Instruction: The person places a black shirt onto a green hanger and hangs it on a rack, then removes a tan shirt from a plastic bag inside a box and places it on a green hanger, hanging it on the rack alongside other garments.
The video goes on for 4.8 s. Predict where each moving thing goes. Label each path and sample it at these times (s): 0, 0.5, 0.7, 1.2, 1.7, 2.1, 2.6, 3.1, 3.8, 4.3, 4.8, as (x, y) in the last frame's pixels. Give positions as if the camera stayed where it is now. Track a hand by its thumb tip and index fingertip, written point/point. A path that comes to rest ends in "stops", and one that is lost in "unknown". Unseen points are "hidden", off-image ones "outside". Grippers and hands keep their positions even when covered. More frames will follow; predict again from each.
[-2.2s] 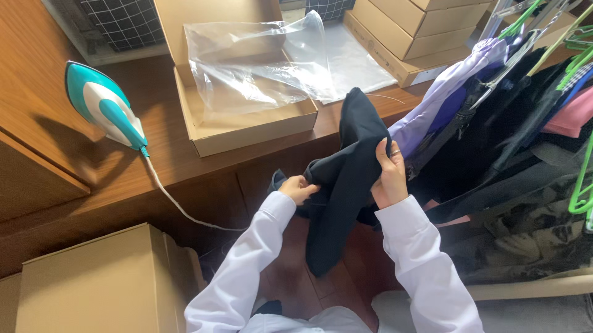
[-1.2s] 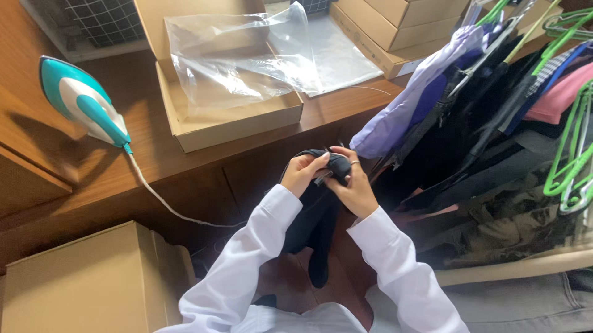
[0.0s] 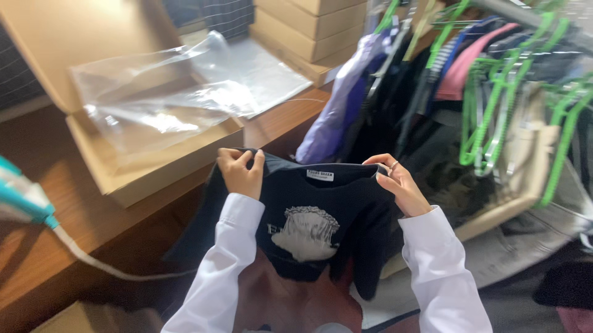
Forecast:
black printed T-shirt: (306, 222) (360, 220) (369, 210) (365, 192) (356, 195) (350, 223) (320, 220) (306, 224) (317, 227) (332, 237) (333, 240)
green plastic hanger: hidden (486, 100) (488, 92) (475, 75) (481, 100) (478, 137) (404, 164) (422, 157) (353, 184) (368, 179) (371, 179)
left hand: (259, 153)/(254, 162) (326, 128)/(330, 141) (348, 140)/(340, 130) (355, 125)/(351, 123) (355, 118)/(352, 120) (357, 142)/(355, 141) (351, 165)/(349, 161) (341, 183)/(340, 179) (327, 149)/(329, 152) (318, 175)/(334, 176) (316, 200)/(320, 184)
right hand: (375, 178)/(366, 165) (468, 146)/(474, 138) (461, 142)/(479, 130) (462, 122)/(463, 128) (448, 165)/(448, 159) (423, 198)/(422, 200) (429, 185)/(401, 196) (435, 183)/(411, 202) (369, 190)/(364, 212) (389, 177)/(391, 193) (392, 177)/(393, 193)

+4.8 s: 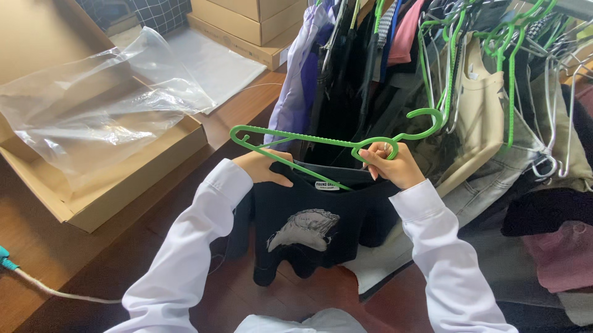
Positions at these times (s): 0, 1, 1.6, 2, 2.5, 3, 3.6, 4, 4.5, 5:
black printed T-shirt: (315, 222) (312, 202) (296, 208) (303, 213) (305, 217) (304, 215) (305, 204) (296, 228) (291, 226) (303, 213)
green plastic hanger: (341, 155) (346, 143) (302, 136) (309, 143) (317, 149) (328, 149) (338, 144) (294, 159) (308, 158) (333, 156)
left hand: (292, 185)/(293, 169) (281, 138)/(280, 132) (218, 115)/(218, 116) (222, 122)/(222, 122) (232, 131)/(231, 137) (227, 114)/(227, 122) (228, 146)/(225, 150) (264, 172)/(262, 167) (269, 170)/(260, 166) (285, 162)/(273, 159)
right hand: (361, 150)/(364, 165) (367, 147)/(368, 164) (344, 179)/(341, 170) (350, 160)/(352, 163) (363, 144)/(353, 171) (373, 144)/(367, 167) (378, 125)/(369, 147) (312, 144)/(311, 161) (331, 145)/(323, 156) (396, 190)/(394, 192)

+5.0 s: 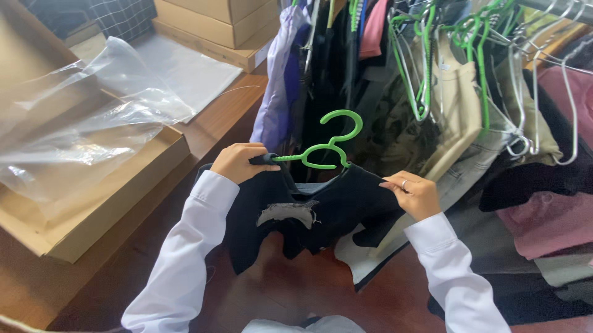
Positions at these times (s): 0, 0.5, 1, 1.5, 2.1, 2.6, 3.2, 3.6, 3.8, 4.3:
black printed T-shirt: (296, 215) (356, 239) (405, 276) (401, 249) (376, 181) (371, 118) (355, 123) (332, 137) (332, 137) hidden
green plastic hanger: (322, 155) (391, 169) (464, 197) (452, 154) (413, 65) outside (374, 0) (369, 1) (369, 1) hidden
left hand: (274, 166)/(262, 164) (339, 172)/(326, 165) (368, 169)/(364, 161) (370, 137)/(368, 116) (379, 90)/(376, 78) (347, 69)/(353, 62) (341, 64)/(345, 58) (298, 60)/(301, 55) (237, 81)/(239, 77) (50, 196)/(55, 189)
right hand: (383, 181)/(382, 183) (436, 219)/(438, 223) (516, 267)/(523, 283) (467, 224)/(468, 235) (401, 124)/(407, 122) (375, 55)/(378, 52) (361, 49)/(368, 53) (354, 61)/(367, 54) (325, 76)/(332, 72) (214, 144)/(214, 141)

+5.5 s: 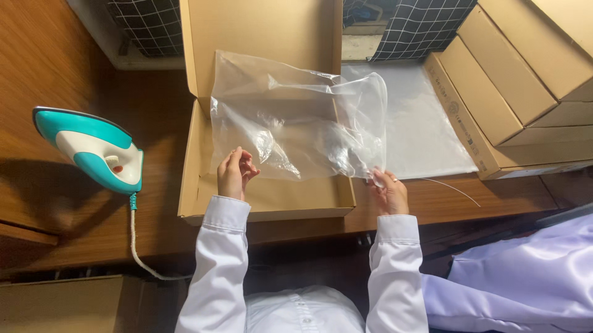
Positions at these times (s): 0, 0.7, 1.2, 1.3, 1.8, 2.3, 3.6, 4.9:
clear plastic bag: (298, 118) (275, 177) (269, 227) (268, 229) (242, 242) (250, 246) (277, 223) (277, 131)
left hand: (240, 149)/(249, 158) (252, 221)/(261, 221) (228, 277)/(235, 292) (228, 278)/(235, 295) (157, 267)/(159, 286) (203, 288)/(208, 286) (143, 204)/(162, 217) (188, 143)/(189, 157)
right hand: (375, 171)/(378, 169) (266, 225)/(275, 219) (230, 290)/(233, 299) (236, 286)/(236, 297) (373, 233)/(368, 246) (303, 245)/(305, 251) (366, 231)/(378, 218) (371, 140)/(370, 149)

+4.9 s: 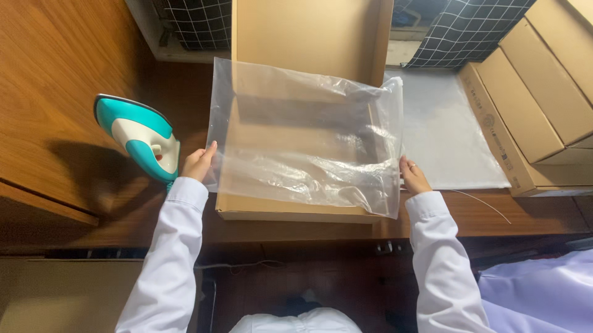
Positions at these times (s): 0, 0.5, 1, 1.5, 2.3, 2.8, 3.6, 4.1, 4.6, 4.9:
clear plastic bag: (306, 139) (305, 134) (307, 137) (311, 140) (305, 155) (301, 151) (307, 168) (324, 163) (393, 164) (431, 170)
left hand: (216, 144)/(215, 157) (214, 149)/(211, 159) (210, 165)/(209, 167) (203, 158)/(190, 159) (205, 163)/(210, 157) (214, 142)/(210, 136) (232, 86)/(235, 93) (279, 70)/(277, 78) (368, 74)/(362, 87) (406, 91)/(402, 96)
right hand: (399, 154)/(396, 162) (402, 161)/(404, 165) (403, 159)/(406, 162) (401, 164)/(403, 167) (400, 176)/(398, 173) (396, 174)/(394, 170) (412, 153)/(408, 158) (453, 144)/(440, 147) (529, 172)/(519, 173) (561, 205)/(552, 204)

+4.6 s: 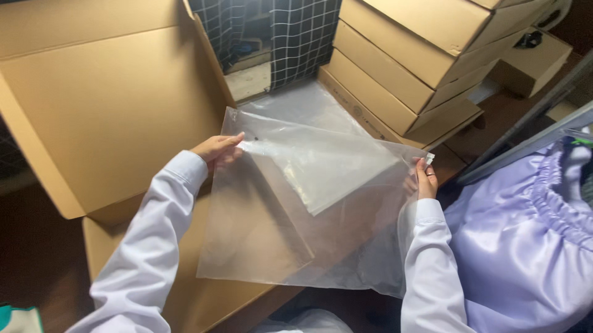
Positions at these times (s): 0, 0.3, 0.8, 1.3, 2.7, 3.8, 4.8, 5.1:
clear plastic bag: (313, 205) (348, 189) (347, 172) (343, 154) (322, 151) (316, 138) stops
left hand: (243, 134)/(245, 146) (289, 131)/(289, 136) (317, 116)/(314, 113) (320, 109)/(310, 86) (277, 143)/(269, 140) (304, 153)/(297, 139) (360, 157)/(360, 148) (363, 150)/(366, 141)
right hand: (421, 156)/(415, 159) (454, 166)/(448, 167) (419, 185)/(432, 168) (407, 173)/(416, 172) (376, 174)/(379, 174) (356, 176)/(357, 168) (367, 166)/(375, 154) (372, 158)/(378, 152)

